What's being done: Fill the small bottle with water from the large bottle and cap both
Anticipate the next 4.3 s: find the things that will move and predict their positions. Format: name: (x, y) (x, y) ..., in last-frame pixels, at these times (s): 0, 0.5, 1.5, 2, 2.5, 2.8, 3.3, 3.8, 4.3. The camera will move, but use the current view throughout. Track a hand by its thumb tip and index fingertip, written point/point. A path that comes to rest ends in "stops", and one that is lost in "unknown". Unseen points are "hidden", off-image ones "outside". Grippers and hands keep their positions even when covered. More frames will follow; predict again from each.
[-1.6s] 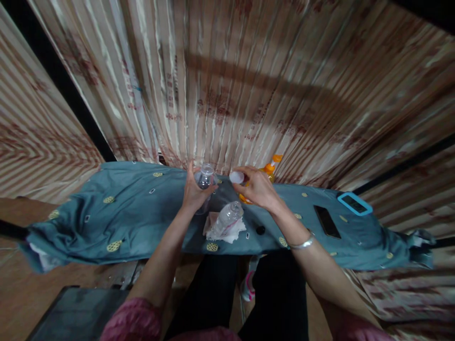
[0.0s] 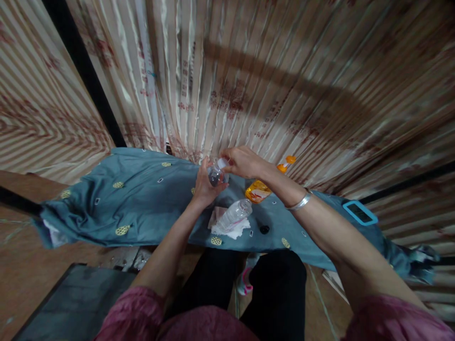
black bottle cap: (264, 229) (264, 229) (264, 229) (264, 229) (265, 228) (270, 214) (248, 202) stops
left hand: (228, 185)/(208, 157) (228, 184)/(210, 157) (225, 183)/(205, 155) (222, 182)/(200, 154) (218, 184)/(190, 155) (232, 228)/(218, 202) (240, 221)/(229, 195) stops
right hand: (224, 170)/(221, 164) (222, 171)/(217, 166) (203, 166)/(214, 160) (270, 206)/(270, 203) (259, 229)/(262, 223) (261, 217)/(263, 210) (251, 207)/(242, 199) (247, 211)/(240, 193) (248, 207)/(242, 197)

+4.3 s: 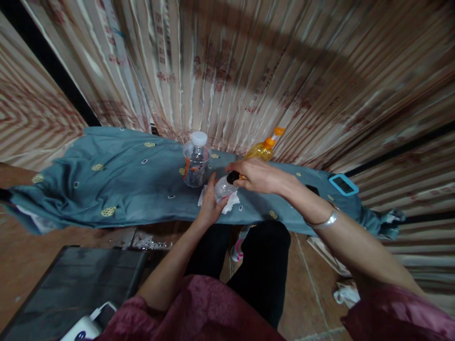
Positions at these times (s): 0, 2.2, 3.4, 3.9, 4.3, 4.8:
small clear bottle with pink label: (224, 188) (220, 188) (225, 185) (227, 183) (234, 188) (229, 191)
black bottle cap: (232, 177) hidden (230, 171) (234, 170) (242, 175) (240, 174)
white paper tissue: (227, 202) (227, 202) hidden (245, 178) (249, 181) (241, 188)
left hand: (230, 196)/(215, 172) (226, 195)/(215, 172) (232, 191)/(216, 167) (232, 193)/(220, 171) (237, 207)/(222, 183) (235, 196)/(226, 176)

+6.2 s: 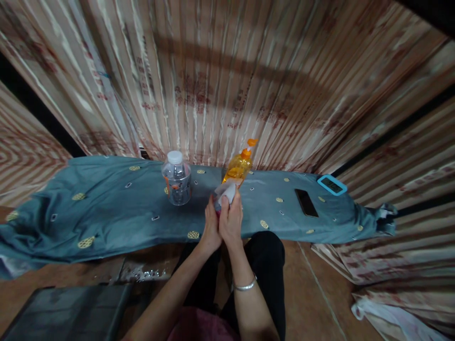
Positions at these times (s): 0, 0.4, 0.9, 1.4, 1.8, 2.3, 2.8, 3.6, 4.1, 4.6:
small clear bottle with pink label: (221, 201) (222, 212) (222, 206) (226, 208) (226, 209) (223, 207) (204, 206) (240, 199) (241, 191) (241, 189)
black bottle cap: (229, 193) (229, 194) (230, 193) (232, 193) (233, 194) (227, 192) (202, 190) (248, 187) (250, 175) (250, 174)
white paper tissue: (227, 193) (234, 203) (233, 202) (239, 199) (238, 205) (233, 212) (213, 221) (203, 217) stops
right hand: (225, 198)/(229, 187) (229, 207)/(233, 195) (229, 202)/(229, 194) (233, 200)/(235, 192) (234, 209)/(239, 195) (226, 213)/(228, 206) (213, 206)/(214, 202) (234, 206)/(237, 201) (235, 195)/(235, 192) (236, 193)/(235, 189)

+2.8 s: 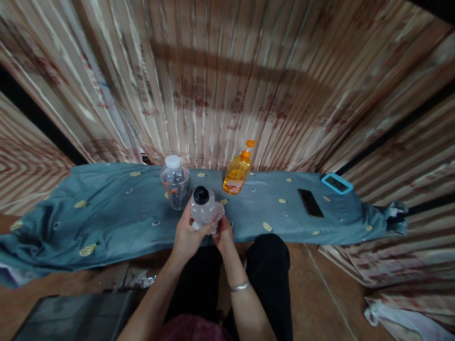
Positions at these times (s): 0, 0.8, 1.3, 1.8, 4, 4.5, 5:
large clear plastic bottle: (176, 186) (176, 186) (176, 186) (176, 186) (187, 208) (178, 211) (177, 209)
white bottle cap: (173, 162) (173, 162) (173, 162) (173, 162) (185, 191) (171, 195) (169, 194)
small clear bottle with pink label: (204, 211) (242, 201) (242, 193) (243, 191) (237, 192) stops
black bottle cap: (201, 195) (249, 189) (251, 177) (251, 176) (247, 175) stops
white paper tissue: (215, 225) (205, 221) (205, 221) (205, 221) (202, 214) (189, 191) (196, 205)
left hand: (214, 220)/(199, 199) (245, 213)/(231, 191) (246, 212)/(234, 191) (245, 213)/(233, 192) (194, 223)/(184, 203) (187, 223)/(180, 208) (195, 220)/(171, 195)
right hand: (214, 210)/(215, 205) (236, 209)/(239, 204) (237, 198)/(236, 195) (237, 196)/(237, 192) (189, 191)/(190, 189) (190, 187)/(189, 185) (198, 195)/(191, 195)

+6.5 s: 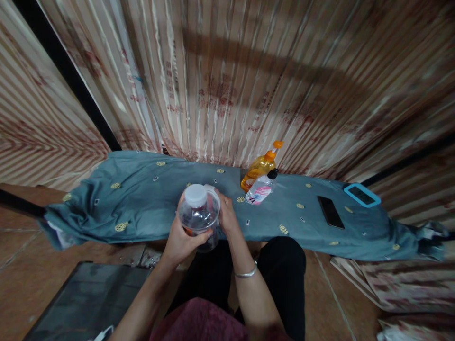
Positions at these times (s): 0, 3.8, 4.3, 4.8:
large clear plastic bottle: (199, 217) (172, 171) (184, 171) (194, 171)
white bottle cap: (196, 195) (166, 150) (181, 149) (195, 149)
white paper tissue: (214, 196) (220, 222) (207, 211) (201, 220)
left hand: (212, 228)/(191, 195) (186, 192)/(172, 176) unknown
right hand: (210, 188)/(203, 197) (216, 226)/(217, 219) (207, 221)/(208, 211) (202, 227)/(203, 218)

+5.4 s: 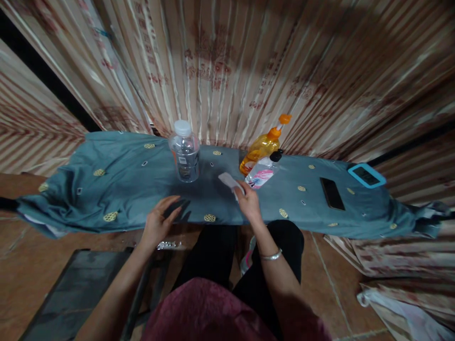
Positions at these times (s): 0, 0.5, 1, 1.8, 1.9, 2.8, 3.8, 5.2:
white paper tissue: (230, 182) (157, 210) (252, 217) (205, 203) stops
black smartphone: (332, 193) (332, 193) (332, 193) (332, 193) (332, 193) hidden (255, 240) (239, 246)
left hand: (182, 207)/(183, 200) (153, 216)/(156, 207) (153, 216)/(157, 211) unknown
right hand: (227, 187)/(230, 181) (158, 228)/(158, 217) (252, 225)/(251, 217) (246, 242)/(228, 235) (271, 252)/(240, 243) unknown

